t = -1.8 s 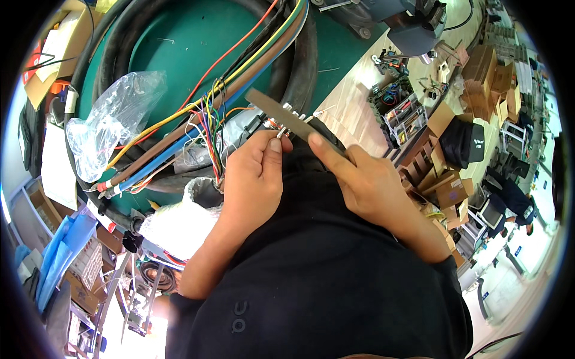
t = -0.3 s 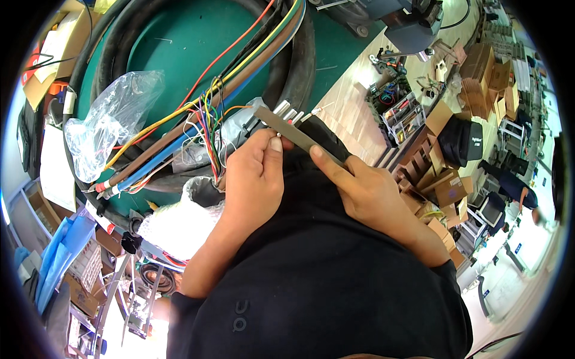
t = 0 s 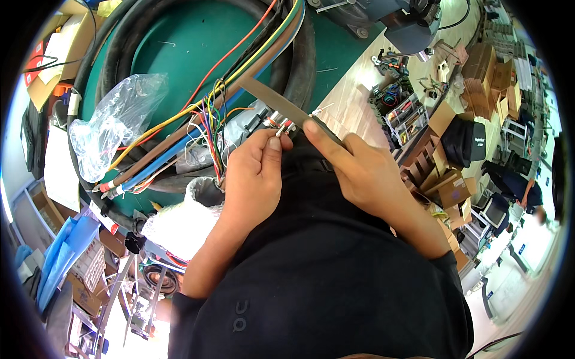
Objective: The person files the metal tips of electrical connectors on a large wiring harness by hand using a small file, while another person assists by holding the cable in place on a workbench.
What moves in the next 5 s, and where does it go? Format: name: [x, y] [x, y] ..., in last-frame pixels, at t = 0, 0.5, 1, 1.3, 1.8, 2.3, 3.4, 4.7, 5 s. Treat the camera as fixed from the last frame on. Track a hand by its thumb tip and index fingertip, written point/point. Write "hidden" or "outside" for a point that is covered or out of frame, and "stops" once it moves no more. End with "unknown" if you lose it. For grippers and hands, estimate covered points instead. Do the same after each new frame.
flat metal hand file: [295, 115] [332, 74] [336, 116] [331, 106] [336, 70] [301, 30] [272, 29] [333, 35] [329, 36]
black wiring harness with colored wires and metal connectors: [254, 126] [257, 130] [264, 138] [265, 136] [239, 133] [251, 117] [254, 109] stops
left hand: [275, 139]/[283, 147] [287, 146]/[295, 149] [317, 146]/[329, 138] [302, 162]/[293, 141] [239, 157]/[213, 127] [275, 119]/[237, 80] [276, 94]/[271, 86] [285, 95]/[279, 92] [285, 95]/[279, 92]
right hand: [338, 160]/[304, 128] [344, 129]/[341, 84] [324, 162]/[338, 140] [327, 143]/[336, 136] [324, 107]/[332, 106] [297, 52]/[304, 62] [273, 45]/[283, 58] [318, 75]/[322, 72] [318, 71]/[321, 70]

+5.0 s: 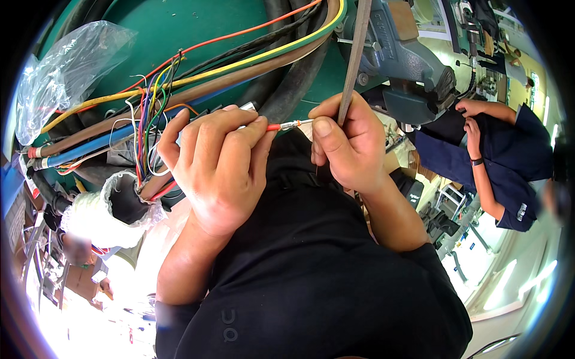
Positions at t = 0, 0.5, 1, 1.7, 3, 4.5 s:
flat metal hand file: [349, 88] [347, 87] [345, 88] [316, 90] [299, 125] [307, 84]
black wiring harness with colored wires and metal connectors: [220, 136] [220, 136] [220, 135] [213, 131] [198, 125] [207, 143]
left hand: [261, 127]/[257, 125] [261, 128]/[259, 130] [261, 127]/[261, 128] [260, 118]/[257, 110] [258, 108]/[254, 100] [232, 141]/[214, 86]
right hand: [314, 123]/[316, 119] [312, 122]/[314, 116] [307, 126]/[313, 117] [300, 101]/[296, 114] [281, 123]/[272, 142] [286, 105]/[286, 113]

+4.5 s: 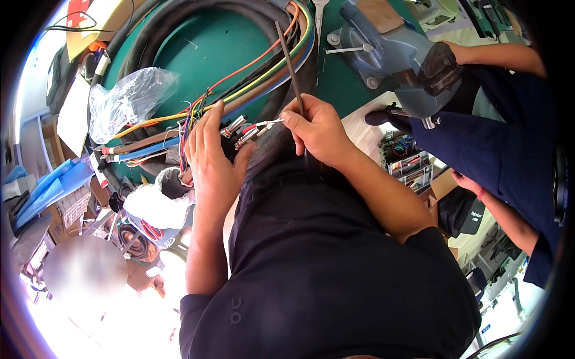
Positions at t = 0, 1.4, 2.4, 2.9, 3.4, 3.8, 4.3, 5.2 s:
flat metal hand file: [297, 94] [317, 128] [299, 10] [323, 44] [323, 69] [318, 74] [310, 73] [314, 114]
black wiring harness with colored wires and metal connectors: [223, 144] [230, 148] [206, 74] [219, 89] [227, 106] stops
left hand: [245, 144]/[219, 106] [260, 179]/[256, 168] [202, 115]/[176, 91] [263, 117]/[253, 106] [233, 132]/[204, 103] [242, 130]/[209, 83] [244, 124]/[209, 82] [242, 135]/[215, 107]
right hand: [282, 113]/[286, 120] [291, 153]/[296, 154] [272, 29]/[277, 38] [295, 65]/[298, 72] [300, 77]/[303, 86] [299, 85]/[300, 91] [288, 87]/[289, 90] [282, 135]/[286, 124]

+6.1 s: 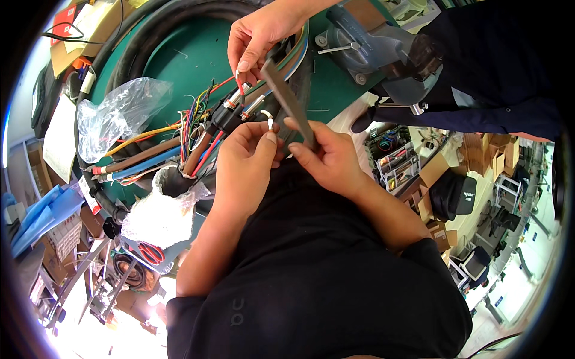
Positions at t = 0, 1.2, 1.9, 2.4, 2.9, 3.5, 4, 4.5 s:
flat metal hand file: [297, 114] [275, 124] [274, 134] [269, 133] [275, 143] [265, 129] [270, 130] [269, 125]
left hand: [272, 132]/[274, 130] [240, 113]/[245, 112] [247, 115]/[252, 119] [247, 110]/[250, 120] [245, 115]/[249, 113] [238, 105]/[239, 99] stops
right hand: [290, 147]/[289, 123] [285, 164]/[290, 116] [283, 172]/[289, 129] [281, 170]/[287, 128] [284, 183]/[288, 140] [278, 173]/[280, 127] [282, 169]/[282, 125] [281, 164]/[280, 121]

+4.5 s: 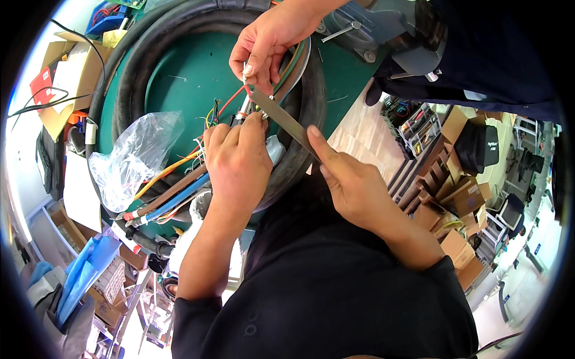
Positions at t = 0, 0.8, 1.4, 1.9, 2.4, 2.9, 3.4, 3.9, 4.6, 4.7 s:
flat metal hand file: [298, 132] [293, 106] [292, 126] [297, 137] [294, 136] [281, 123] [268, 103] [274, 96] [283, 124] [268, 101]
right hand: [319, 168]/[310, 126] [311, 147]/[305, 98] [316, 167]/[307, 122] [316, 174]/[309, 131] [312, 171]/[305, 130] [302, 161]/[294, 116] [300, 147]/[283, 103] [300, 137]/[287, 92] [298, 158]/[292, 116] [291, 141]/[282, 96]

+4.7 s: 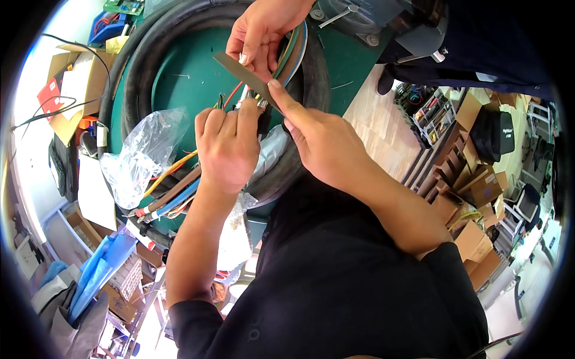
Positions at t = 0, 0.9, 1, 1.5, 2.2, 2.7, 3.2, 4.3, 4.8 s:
flat metal hand file: [265, 90] [264, 88] [273, 99] [282, 111] [267, 95] [273, 83] [298, 114] [299, 123] [310, 123]
left hand: [254, 112]/[252, 103] [256, 111]/[251, 103] [252, 112]/[247, 104] [252, 111]/[247, 104] [255, 112]/[250, 104] [252, 112]/[248, 106] [249, 109]/[257, 118] [257, 106]/[272, 117] [261, 116]/[276, 122]
right hand: [292, 129]/[278, 84] [295, 129]/[278, 83] [305, 140]/[287, 92] [309, 150]/[295, 103] [297, 133]/[279, 87] [304, 125]/[290, 79] [319, 153]/[313, 108] [326, 157]/[312, 116] [336, 159]/[320, 117]

